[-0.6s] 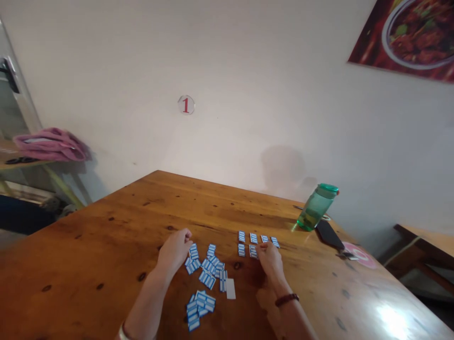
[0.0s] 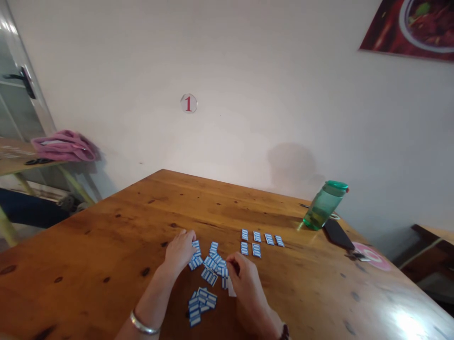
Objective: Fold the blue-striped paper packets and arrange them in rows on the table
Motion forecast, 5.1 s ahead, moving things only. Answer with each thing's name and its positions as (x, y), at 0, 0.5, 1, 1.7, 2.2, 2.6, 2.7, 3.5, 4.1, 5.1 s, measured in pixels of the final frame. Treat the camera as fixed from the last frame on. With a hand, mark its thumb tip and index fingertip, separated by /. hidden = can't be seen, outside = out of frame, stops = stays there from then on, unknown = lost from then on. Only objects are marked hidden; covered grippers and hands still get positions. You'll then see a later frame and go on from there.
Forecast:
blue-striped paper packet: (196, 247) (201, 247) (196, 226) (202, 229) (204, 232) (210, 237) (213, 241) (230, 255) stops
blue-striped paper packet: (209, 277) (209, 277) (205, 279) (207, 279) (206, 278) (210, 274) (214, 269) (231, 261) stops
left hand: (191, 249)/(195, 244) (197, 246)/(201, 243) (197, 226)/(194, 225) (199, 230)/(200, 227) (203, 232)/(203, 228) (210, 234)/(209, 232) (215, 238)/(213, 234) (239, 256)/(232, 265) (235, 250)/(232, 255) (238, 252)/(238, 259)
right hand: (230, 262)/(226, 268) (223, 273)/(216, 276) (218, 283)/(210, 288) (214, 281)/(212, 280) (215, 281)/(212, 277) (217, 274)/(212, 277) (222, 266)/(218, 269) (236, 256)/(233, 253) (236, 247)/(240, 257) (234, 251)/(239, 258)

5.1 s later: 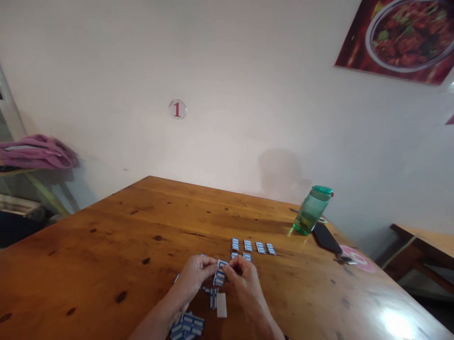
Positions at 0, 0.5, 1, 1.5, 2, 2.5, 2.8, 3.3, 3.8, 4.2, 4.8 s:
blue-striped paper packet: (221, 272) (221, 273) (221, 273) (220, 268) (185, 295) hidden hidden hidden hidden hidden hidden
blue-striped paper packet: (219, 277) (219, 278) (219, 279) (217, 278) (185, 295) hidden hidden hidden hidden hidden hidden
small bunch of blue-striped packets: (202, 264) (202, 264) (202, 264) (202, 264) (202, 264) (202, 264) (202, 264) (202, 264) (200, 268) (206, 266) (213, 256)
left hand: (227, 267)/(227, 273) (228, 267)/(228, 274) (226, 265)/(221, 270) (223, 268)/(216, 273) (188, 287)/(188, 290) (180, 289)/(195, 279) (175, 297)/(196, 280) (187, 273)/(203, 266) (194, 265)/(203, 263) (203, 267)/(206, 266) (217, 253)/(211, 254)
right hand: (223, 265)/(229, 273) (224, 265)/(229, 273) (224, 265)/(229, 272) (220, 266)/(223, 272) (223, 266)/(222, 276) (219, 296)/(200, 291) (217, 298)/(207, 299) (208, 296)/(205, 290) (222, 275)/(216, 282) (225, 272)/(218, 278) (224, 267)/(221, 278)

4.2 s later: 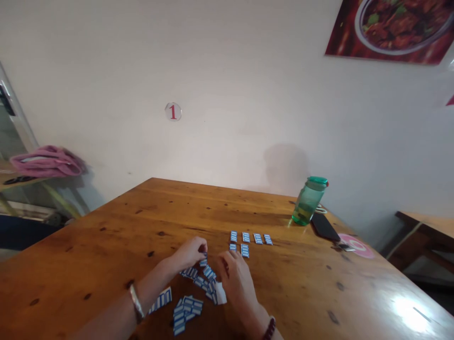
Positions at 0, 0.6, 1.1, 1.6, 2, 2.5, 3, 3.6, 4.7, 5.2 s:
small bunch of blue-striped packets: (204, 255) (207, 245) (192, 233) (191, 239) (191, 239) (193, 240) (204, 250) (206, 251) (213, 259) (215, 261)
blue-striped paper packet: hidden hidden hidden hidden hidden (215, 292) (220, 259) (220, 257) (218, 261) (218, 263)
left hand: (202, 257)/(206, 256) (213, 243)/(208, 244) (196, 235)/(194, 233) (195, 242)/(193, 240) (195, 243)/(192, 241) (196, 243)/(194, 241) (211, 251)/(208, 250) (215, 252)/(213, 252) (220, 256)/(220, 261) (222, 258)/(220, 265)
right hand: (222, 260)/(216, 266) (220, 256)/(218, 266) (216, 298)/(211, 288) (216, 301)/(211, 293) (212, 303)/(209, 293) (216, 283)/(213, 290) (220, 253)/(220, 254) (222, 254)/(223, 254) (220, 257)/(226, 264) (221, 259)/(226, 265)

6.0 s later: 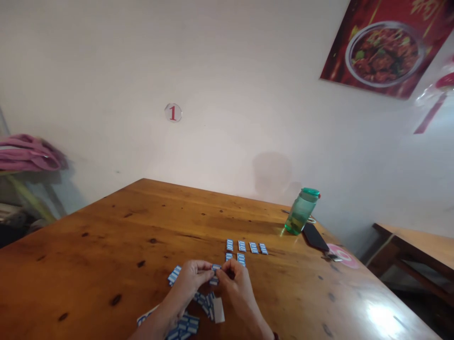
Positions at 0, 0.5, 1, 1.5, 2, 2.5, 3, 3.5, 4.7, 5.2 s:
small bunch of blue-striped packets: (215, 274) (178, 239) (178, 240) (180, 241) (186, 246) (200, 257) (206, 263) (209, 263) (193, 249) (194, 250)
blue-striped paper packet: hidden (174, 277) (186, 276) (191, 276) (195, 274) (215, 260) (210, 263) (209, 263) hidden hidden
left hand: (220, 270)/(219, 273) (176, 241)/(176, 238) (177, 241)/(176, 239) (179, 243)/(179, 240) (186, 246)/(184, 244) (205, 256)/(206, 255) (207, 260)/(208, 262) (211, 261)/(212, 263) (195, 249)/(193, 249) (197, 250)/(195, 249)
right hand: (218, 269)/(220, 276) (186, 308)/(177, 284) (185, 301)/(180, 284) (197, 273)/(192, 270) (200, 274)/(196, 274) (213, 260)/(213, 266) (212, 258)/(214, 266) (214, 259)/(216, 266) (204, 286)/(194, 286) (204, 289)/(195, 281)

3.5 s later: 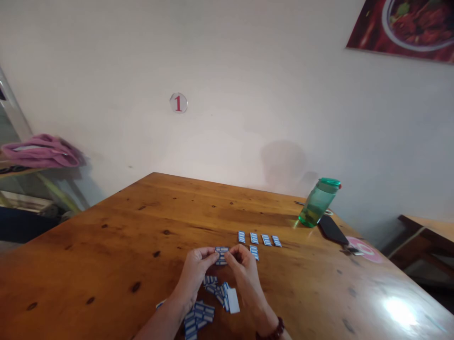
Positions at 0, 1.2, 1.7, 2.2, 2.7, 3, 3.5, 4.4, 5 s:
small bunch of blue-striped packets: (221, 256) (205, 241) (206, 243) (205, 242) (208, 244) (208, 245) (215, 253) (233, 251) (237, 247)
blue-striped paper packet: hidden hidden (212, 275) (213, 277) (220, 259) (220, 259) (215, 254) hidden hidden
left hand: (224, 254)/(225, 256) (207, 242)/(206, 241) (209, 243)/(207, 241) (208, 242)/(206, 242) (211, 244)/(209, 243) (212, 244)/(210, 244) (216, 250)/(211, 252) (208, 259)/(210, 261) (211, 255)/(215, 251)
right hand: (226, 252)/(229, 258) (217, 277)/(208, 276) (217, 280)/(208, 271) (216, 281)/(208, 274) (220, 254)/(222, 263) (221, 255)/(220, 261) (223, 251)/(221, 253) (235, 245)/(236, 252) (238, 245)/(242, 251)

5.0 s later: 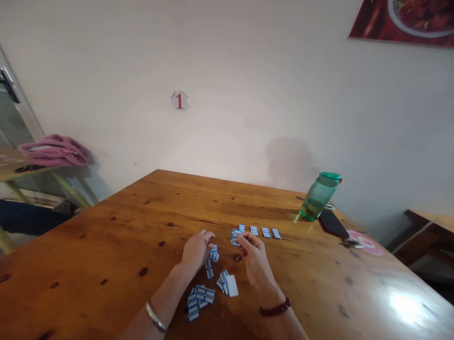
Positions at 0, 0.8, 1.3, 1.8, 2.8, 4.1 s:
blue-striped paper packet: (214, 251) (215, 238) (205, 244) (196, 250) stops
blue-striped paper packet: hidden (212, 256) (212, 256) (212, 256) hidden (222, 240)
left hand: (212, 245)/(216, 242) (213, 236)/(214, 233) (204, 241)/(207, 238) (192, 246)/(199, 241) unknown

